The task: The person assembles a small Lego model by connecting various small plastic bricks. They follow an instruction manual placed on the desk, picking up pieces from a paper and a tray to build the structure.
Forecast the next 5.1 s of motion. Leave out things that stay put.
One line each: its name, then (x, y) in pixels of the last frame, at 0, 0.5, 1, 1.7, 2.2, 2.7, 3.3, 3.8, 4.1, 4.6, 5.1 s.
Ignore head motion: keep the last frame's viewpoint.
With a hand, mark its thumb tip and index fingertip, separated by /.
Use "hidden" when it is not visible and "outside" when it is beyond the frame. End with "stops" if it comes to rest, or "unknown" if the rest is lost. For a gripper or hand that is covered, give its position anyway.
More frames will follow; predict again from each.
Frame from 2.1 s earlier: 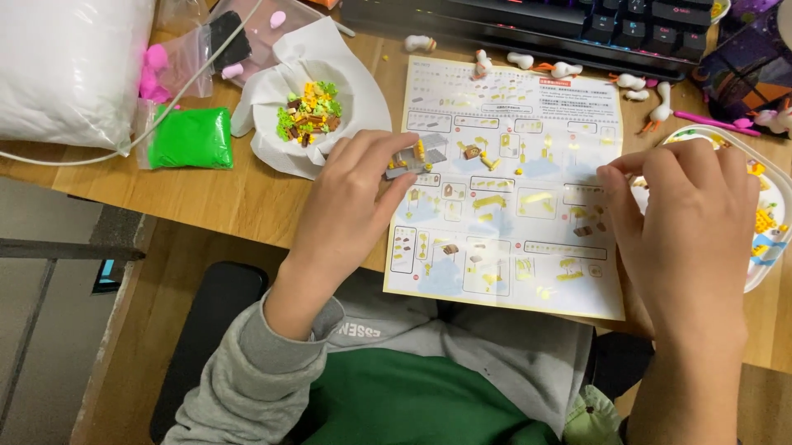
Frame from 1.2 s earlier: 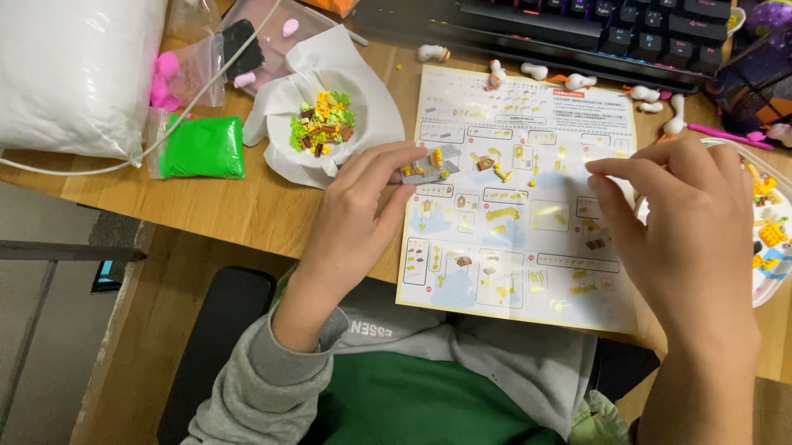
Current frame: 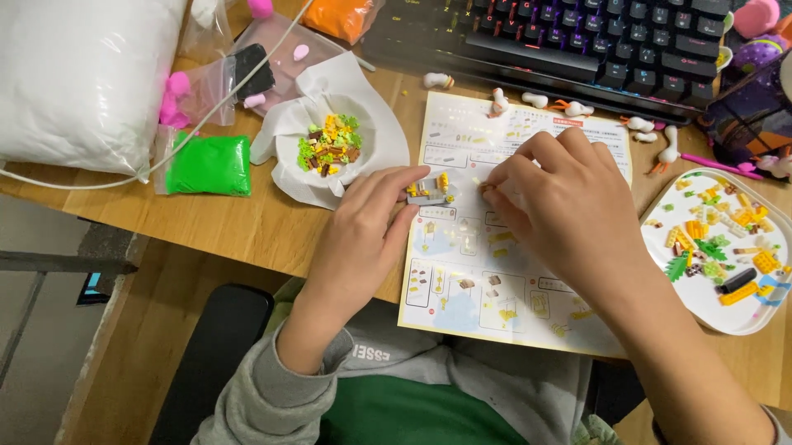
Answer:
small brown Lego piece: (484, 187) (499, 169) (502, 158) (494, 165) (443, 192) (432, 200) (432, 199) (430, 200) (428, 202) (428, 200) (429, 195)
left hand: (413, 208)/(425, 171) (411, 206)/(423, 168) (413, 207)/(424, 169) (423, 216)/(430, 178) stops
right hand: (492, 192)/(504, 184) (506, 180)/(518, 177) (512, 162)/(506, 157) (505, 164)/(492, 150) (454, 194)/(443, 190) (441, 206)/(433, 195) (440, 203)/(432, 194) stops

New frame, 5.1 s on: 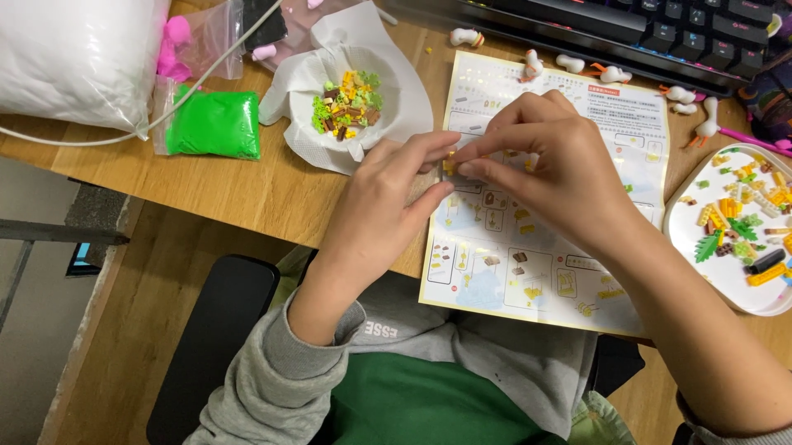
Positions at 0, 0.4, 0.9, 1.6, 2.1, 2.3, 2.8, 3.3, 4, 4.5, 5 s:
gray and yellow Lego model: (458, 171) (457, 169) (457, 171) (460, 170) (462, 173) (462, 171) (459, 174) (460, 174) (460, 173) (471, 171) (474, 169)
small brown Lego piece: (455, 164) (455, 170) (455, 172) (460, 165) (457, 168) (457, 170) (457, 171) (459, 168) (457, 169) (487, 149) (489, 164)
left hand: (449, 192)/(456, 134) (447, 191)/(457, 138) (446, 192)/(457, 138) (447, 187)/(454, 135) (450, 191)/(460, 147) (449, 189)/(459, 146) (448, 190)/(457, 147) (452, 180)/(462, 153) (453, 180)/(462, 154) (455, 179)/(464, 136) (477, 178)/(481, 177)
right hand: (463, 169)/(456, 156) (461, 176)/(455, 162) (466, 174)/(457, 164) (464, 174)/(462, 156) (467, 170)/(467, 162) (468, 174)/(469, 167) (466, 177)/(469, 167) (468, 171)/(476, 162) (469, 170)/(473, 162) (501, 141)/(499, 144) (502, 161)/(493, 153)

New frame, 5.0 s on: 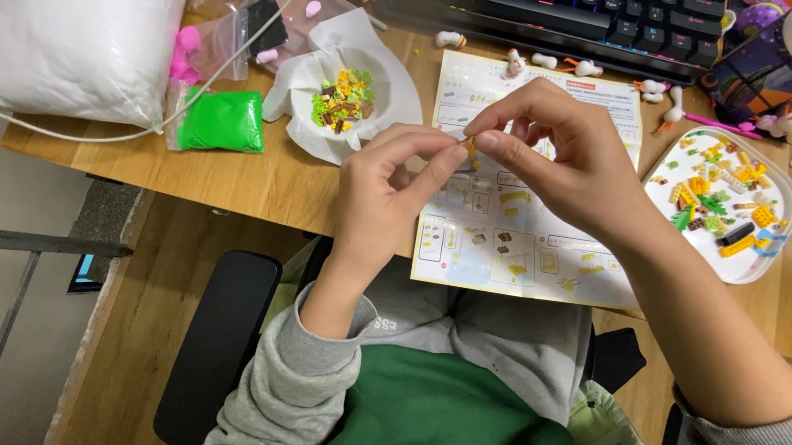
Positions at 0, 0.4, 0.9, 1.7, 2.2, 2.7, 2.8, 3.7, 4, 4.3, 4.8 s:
gray and yellow Lego model: (468, 158) (468, 158) (468, 158) (468, 158) (468, 158) (468, 158) (468, 158) (453, 159) (449, 159) stops
small brown Lego piece: (468, 142) (455, 150) (459, 154) (477, 174) (475, 179) (476, 182) (480, 182) (465, 153) (450, 155) (456, 156) (450, 149)
left hand: (457, 154)/(462, 155) (457, 170)/(448, 143) (445, 166)/(452, 157) (469, 187)/(469, 182) (466, 187)/(472, 179) (470, 187)/(476, 190) (474, 188)/(478, 191) (458, 169)/(454, 167) (444, 169)/(444, 165) (445, 179)/(448, 120) (439, 170)/(447, 121)
right hand: (480, 139)/(472, 134) (463, 148)/(464, 147) (467, 158)/(468, 155) (496, 168)/(485, 171) (484, 176)/(481, 184) (488, 180)/(483, 185) (493, 176)/(484, 183) (467, 163)/(476, 156) (454, 163)/(461, 156) (462, 145)/(468, 145) (455, 134)/(467, 140)

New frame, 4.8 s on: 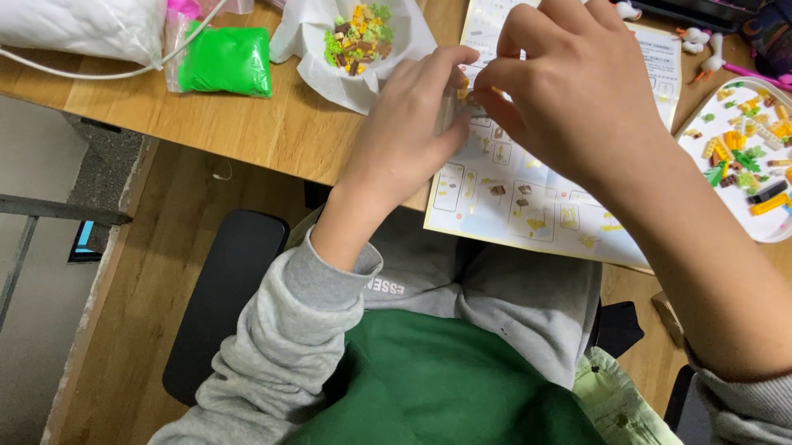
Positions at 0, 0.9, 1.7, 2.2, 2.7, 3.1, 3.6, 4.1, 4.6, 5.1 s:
tiny yellow Lego brick: (542, 106) (542, 106) (542, 106) (537, 116) (526, 82) (479, 74) (483, 87) (484, 82) (475, 86) (474, 89)
left hand: (461, 117)/(473, 62) (461, 109)/(468, 68) (461, 113)/(467, 63) (464, 112)/(469, 69) (464, 109)/(476, 71) (475, 87)/(480, 82) (477, 94)/(478, 89) (464, 106)/(471, 58) stops
right hand: (480, 78)/(493, 85) (480, 71)/(504, 85) (549, 105)/(551, 97) (550, 113)/(549, 110) (536, 75)/(536, 79) (488, 73)/(485, 78) (489, 89)/(490, 80) (496, 77)/(495, 81) (485, 80)/(489, 82) (483, 87)/(493, 87)

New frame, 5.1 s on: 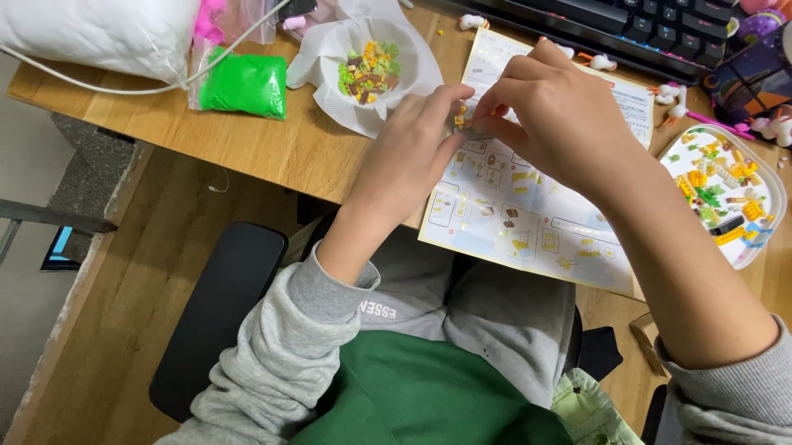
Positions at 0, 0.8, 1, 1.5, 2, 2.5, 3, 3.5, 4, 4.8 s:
gray and yellow Lego model: (467, 122) (476, 121) (476, 119) (479, 122) stops
tiny yellow Lego brick: hidden (529, 135) (528, 134) (493, 129) (472, 117) (466, 109) (470, 119) (471, 119) (469, 118) hidden
left hand: (463, 139)/(468, 94) (462, 140)/(468, 97) (463, 138)/(470, 97) (473, 121)/(475, 109) (467, 119)/(470, 116) (459, 122)/(457, 115) (463, 124)/(456, 117) (462, 123)/(456, 120) (461, 125)/(454, 120) (464, 120)/(450, 137)
right hand: (481, 121)/(490, 122) (536, 139)/(542, 134) (534, 140)/(541, 134) (497, 133)/(505, 132) (480, 118)/(484, 121) (504, 108)/(500, 95) (498, 118)/(492, 105) (493, 120)/(486, 106) (491, 119)/(485, 104) (494, 134)/(477, 126)

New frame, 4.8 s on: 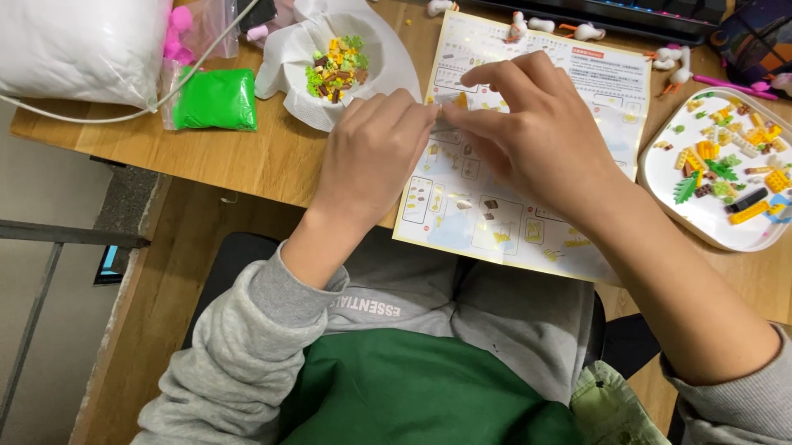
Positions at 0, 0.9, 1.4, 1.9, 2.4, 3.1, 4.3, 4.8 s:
gray and yellow Lego model: (450, 110) (448, 110) (449, 111) (454, 113) (462, 124) (455, 130) (455, 128) (449, 136)
tiny yellow Lego stud: hidden (540, 137) (540, 137) (534, 135) (524, 104) (476, 124) hidden hidden
left hand: (432, 112)/(418, 131) (432, 116)/(437, 87) (429, 130)/(450, 81) (439, 135)/(452, 84) (443, 144)/(455, 87) (467, 161)/(456, 100) stops
right hand: (465, 123)/(444, 117) (572, 109)/(555, 87) (591, 142)/(580, 122) (539, 142)/(545, 130) (530, 113)/(540, 105) (485, 126)/(487, 120) (507, 115)/(495, 104) (519, 128)/(512, 115)

